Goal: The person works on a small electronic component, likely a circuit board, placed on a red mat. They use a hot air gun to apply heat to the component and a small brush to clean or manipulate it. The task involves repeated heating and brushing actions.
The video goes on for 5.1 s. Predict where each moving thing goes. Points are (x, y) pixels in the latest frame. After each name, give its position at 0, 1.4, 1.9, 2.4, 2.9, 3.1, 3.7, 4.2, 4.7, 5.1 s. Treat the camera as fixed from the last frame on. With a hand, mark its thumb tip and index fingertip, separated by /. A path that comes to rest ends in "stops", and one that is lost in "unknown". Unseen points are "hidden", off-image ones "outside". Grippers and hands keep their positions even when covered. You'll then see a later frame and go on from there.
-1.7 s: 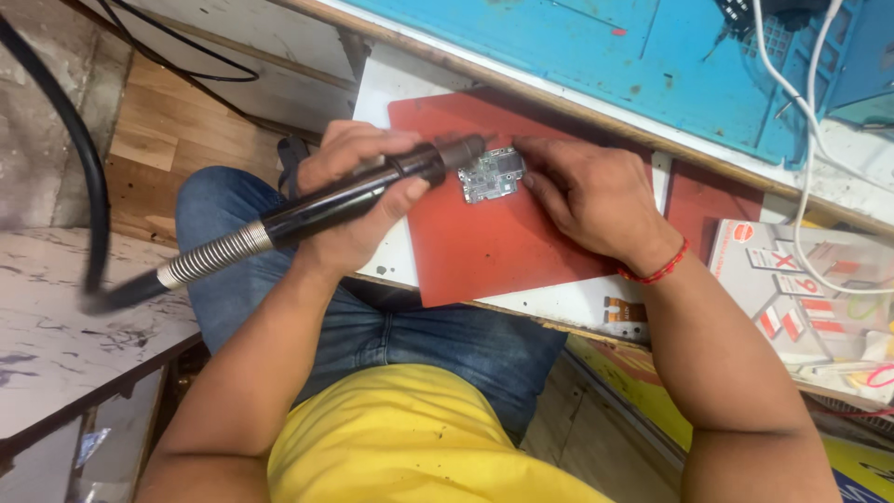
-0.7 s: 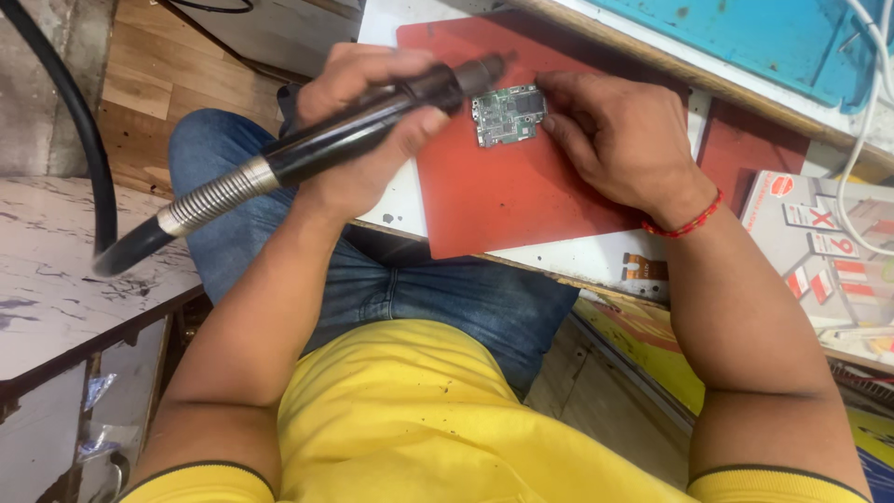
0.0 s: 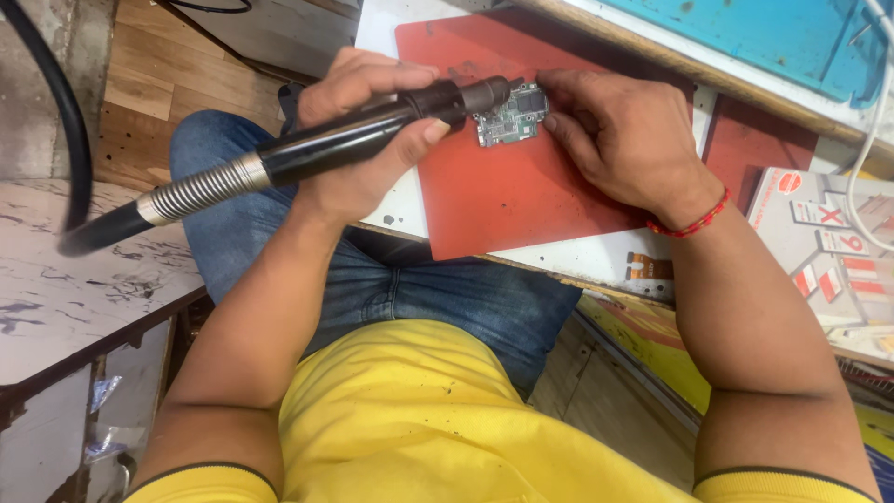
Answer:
black hot air gun: (346, 138) (355, 141) (374, 153) (365, 139) (353, 132) (362, 120) (354, 149) (339, 128) (355, 119) (355, 140)
left hand: (449, 143)/(439, 97) (452, 144)/(439, 94) (456, 144)/(446, 93) (454, 136)/(448, 87) (449, 133)/(441, 78) (453, 139)/(446, 82) (440, 145)/(436, 93) (437, 144)/(432, 92) (441, 142)/(435, 85) (447, 160)/(441, 105)
right hand: (550, 118)/(543, 77) (550, 126)/(542, 85) (556, 123)/(545, 76) (560, 128)/(553, 78) (560, 130)/(568, 80) (564, 130)/(570, 82) (557, 122)/(558, 77) (560, 127)/(562, 89) stops

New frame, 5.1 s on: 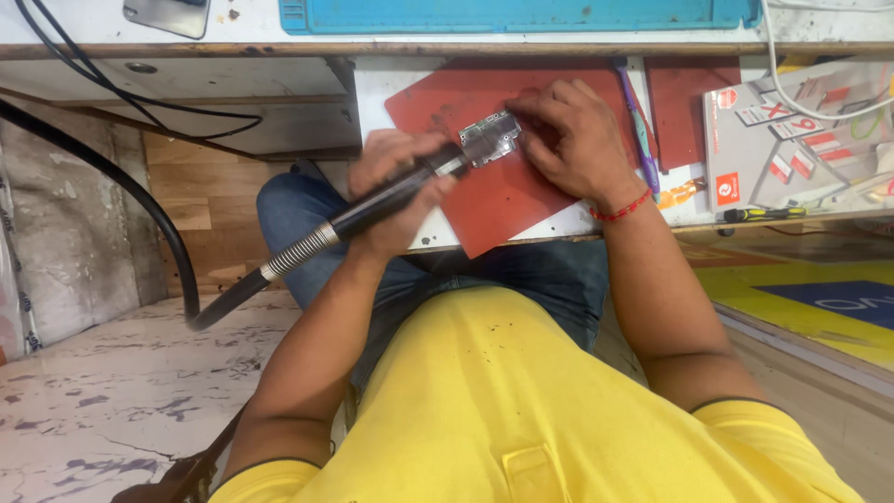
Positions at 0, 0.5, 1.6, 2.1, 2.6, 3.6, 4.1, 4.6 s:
black hot air gun: (391, 197) (383, 175) (393, 196) (390, 195) (377, 174) (397, 195) (395, 198) (389, 192)
left hand: (456, 189)/(440, 153) (444, 170)/(430, 139) (450, 183)/(436, 150) (452, 182)/(436, 146) (441, 174)/(420, 145) (453, 182)/(436, 145) (455, 184)/(443, 150) (449, 174)/(433, 142)

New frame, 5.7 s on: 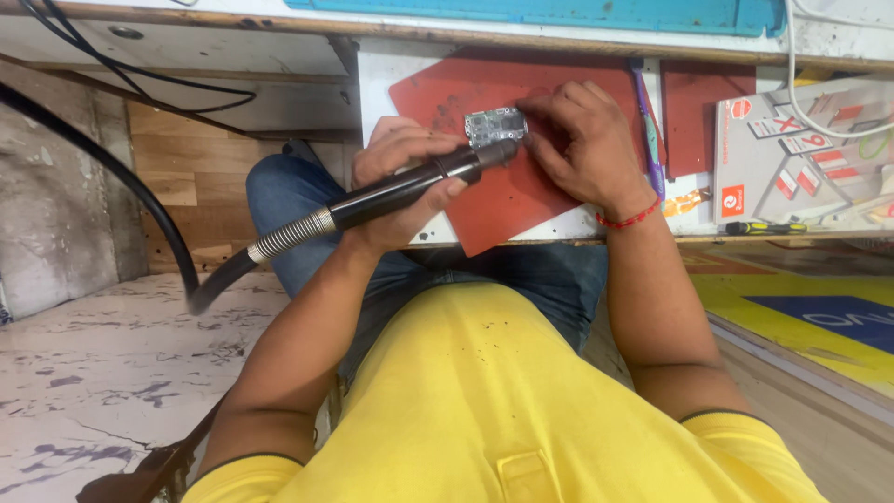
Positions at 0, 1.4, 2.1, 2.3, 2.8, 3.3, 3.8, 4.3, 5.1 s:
black hot air gun: (398, 190) (396, 197) (394, 191) (398, 201) (386, 190) (380, 215) (407, 237) (400, 224) (396, 215)
left hand: (462, 178)/(450, 143) (453, 183)/(442, 148) (453, 185)/(443, 148) (456, 185)/(445, 148) (447, 176)/(434, 144) (441, 198)/(423, 164) (451, 208)/(428, 175) (460, 212)/(437, 177) (456, 207)/(433, 165)

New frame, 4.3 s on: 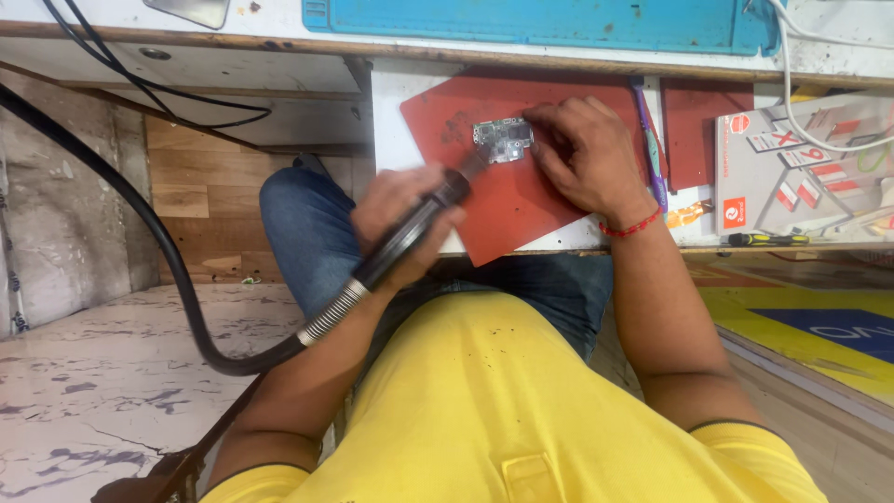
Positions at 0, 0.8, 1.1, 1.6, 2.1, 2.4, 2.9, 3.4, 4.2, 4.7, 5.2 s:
black hot air gun: (408, 231) (403, 221) (408, 227) (413, 228) (411, 229) (400, 220) (397, 220) (395, 216) (405, 223) (407, 226) (401, 220)
small circuit board: (503, 140) (497, 151) (496, 158) (496, 156) (494, 154) (491, 150) (493, 152) (492, 154) (492, 145) stops
left hand: (465, 218)/(443, 184) (461, 213)/(439, 173) (470, 223)/(453, 183) (471, 221)/(453, 179) (466, 220)/(450, 178) (454, 204)/(435, 165) (453, 202)/(436, 167) (456, 208)/(438, 172) (462, 213)/(444, 173) (461, 215)/(446, 178) (457, 204)/(441, 171)
right hand: (537, 146)/(528, 118) (531, 154)/(521, 123) (531, 162)/(518, 132) (531, 161)/(521, 131) (531, 161)/(521, 131) (529, 156)/(520, 127) (527, 155)/(521, 126) (527, 164)/(520, 134) (527, 145)/(518, 115) stops

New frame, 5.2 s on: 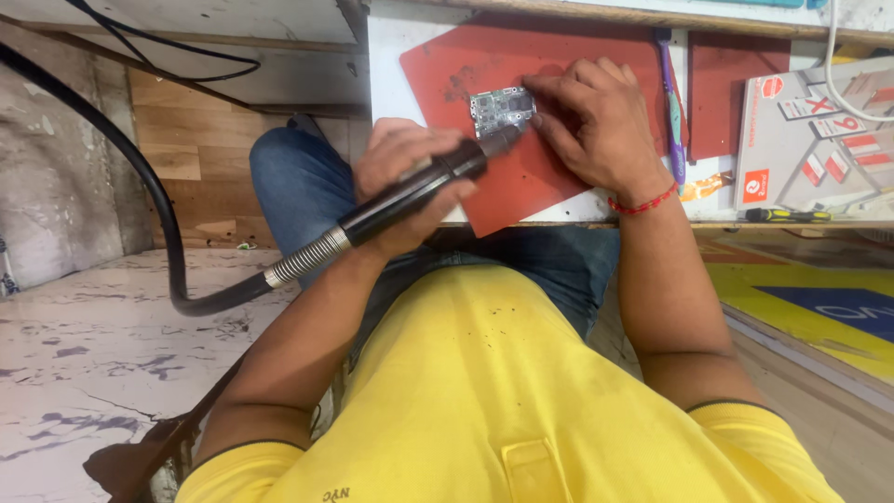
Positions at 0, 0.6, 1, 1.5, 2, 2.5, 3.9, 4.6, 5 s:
left hand: (468, 179)/(451, 142) (475, 183)/(453, 134) (472, 178)/(451, 129) (478, 183)/(462, 137) (472, 186)/(454, 144) (454, 171)/(433, 135) (468, 180)/(449, 144) (466, 179)/(442, 136) (463, 179)/(440, 139)

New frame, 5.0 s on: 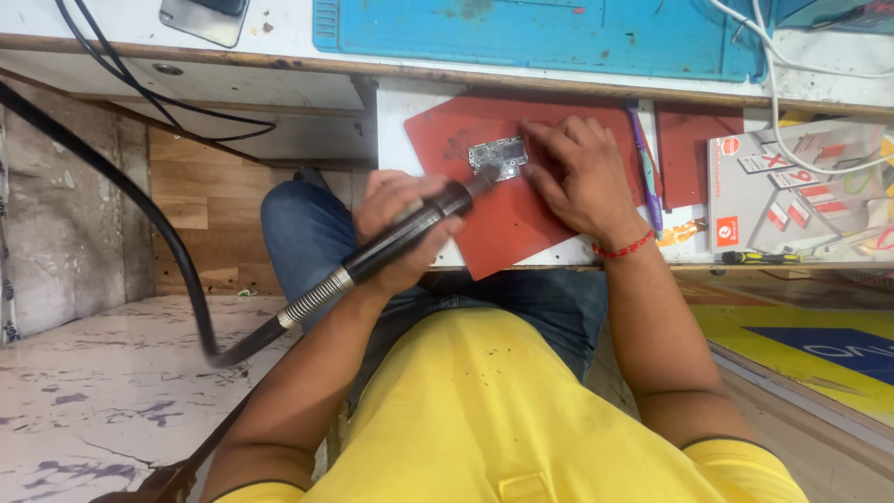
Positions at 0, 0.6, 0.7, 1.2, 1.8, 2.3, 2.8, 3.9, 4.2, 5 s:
black hot air gun: (404, 233) (391, 225) (413, 245) (415, 239) (402, 222) (405, 230) (415, 237) outside outside (143, 30)
purple toothbrush: (647, 168) (647, 168) (647, 168) (647, 168) (647, 168) (647, 168) (647, 168) (624, 165) (627, 173) (529, 203)
left hand: (460, 219)/(440, 184) (450, 216)/(432, 186) (459, 227)/(442, 193) (464, 223)/(446, 186) (459, 231)/(441, 201) (467, 229)/(446, 188) (471, 233)/(454, 194) outside outside (497, 186)/(486, 141)
right hand: (529, 166)/(523, 127) (532, 165)/(526, 132) (533, 166)/(526, 134) (538, 164)/(529, 130) (538, 179)/(529, 150) (532, 174)/(522, 142) (532, 175)/(521, 145) (623, 187)/(638, 167) (629, 198)/(635, 181) (556, 230)/(531, 193)

